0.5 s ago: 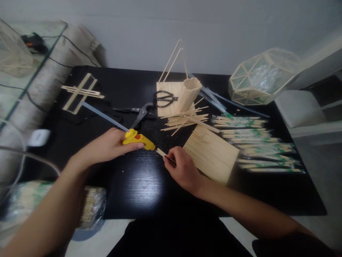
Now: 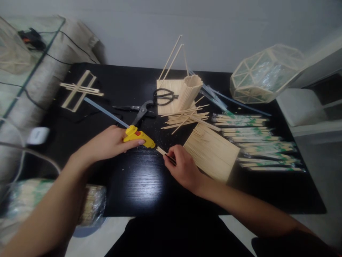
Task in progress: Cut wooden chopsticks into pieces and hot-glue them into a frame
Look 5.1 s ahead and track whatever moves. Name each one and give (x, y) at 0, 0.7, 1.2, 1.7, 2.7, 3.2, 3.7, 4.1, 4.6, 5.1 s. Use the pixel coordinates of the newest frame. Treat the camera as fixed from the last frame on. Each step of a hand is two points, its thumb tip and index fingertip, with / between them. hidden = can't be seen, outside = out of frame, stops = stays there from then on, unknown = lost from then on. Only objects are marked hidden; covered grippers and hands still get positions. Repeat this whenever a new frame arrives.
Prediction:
yellow hot glue gun: (139, 137) (142, 138) (143, 139) (144, 141) (144, 142) (143, 140) (138, 136) stops
left hand: (143, 143)/(125, 152) (144, 144)/(124, 152) (147, 145)/(128, 152) (149, 147)/(130, 152) (148, 148)/(135, 153) (148, 147)/(134, 154) (141, 143)/(127, 151) (143, 143)/(127, 152) (143, 141)/(125, 149) (143, 141)/(124, 149)

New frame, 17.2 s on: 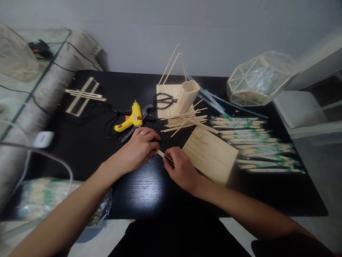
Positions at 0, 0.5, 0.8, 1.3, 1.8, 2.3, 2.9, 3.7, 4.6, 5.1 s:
narrow slotted chopstick frame: (164, 156) (164, 156) (164, 156) (164, 156) (164, 157) (164, 156) (164, 157) (164, 156) (164, 157) (177, 167)
right hand: (167, 156)/(165, 160) (167, 156)/(165, 160) (167, 157)/(165, 161) (167, 157)/(165, 162) (167, 157)/(165, 161) (167, 157)/(165, 162) (167, 157)/(166, 162) (167, 157)/(166, 162) (166, 158)/(165, 159) (186, 156)/(184, 153)

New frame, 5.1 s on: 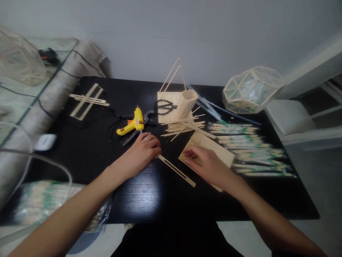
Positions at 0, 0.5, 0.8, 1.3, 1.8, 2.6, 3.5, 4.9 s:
narrow slotted chopstick frame: (177, 171) (177, 170) (176, 170) (176, 170) (176, 170) (167, 162) (163, 158) (163, 158)
right hand: (185, 160)/(183, 156) (189, 178)/(192, 177) (188, 178)/(193, 178) (189, 177)/(193, 178) (191, 183)/(197, 180) (165, 164)/(166, 161) (165, 159)/(163, 161) (164, 159)/(163, 160)

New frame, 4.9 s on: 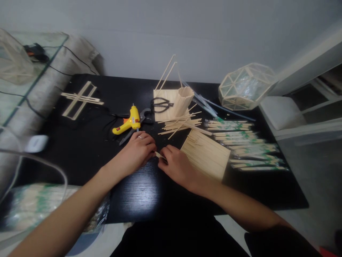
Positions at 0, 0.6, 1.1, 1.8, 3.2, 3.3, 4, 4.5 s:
narrow slotted chopstick frame: (160, 156) (161, 156) (161, 156) (171, 172) (164, 169) (164, 169) (162, 156) (161, 156)
left hand: (155, 151)/(155, 153) (156, 151)/(155, 155) (156, 152)/(156, 153) (153, 140)/(155, 139) (157, 142)/(153, 149) (158, 144)/(153, 149) (153, 139)/(148, 147) (153, 142)/(150, 147)
right hand: (162, 157)/(161, 158) (162, 158)/(161, 158) (161, 158)/(161, 158) (162, 163)/(164, 164) (150, 152)/(154, 156) (150, 152)/(154, 156) (151, 151)/(154, 155) (149, 155)/(155, 156)

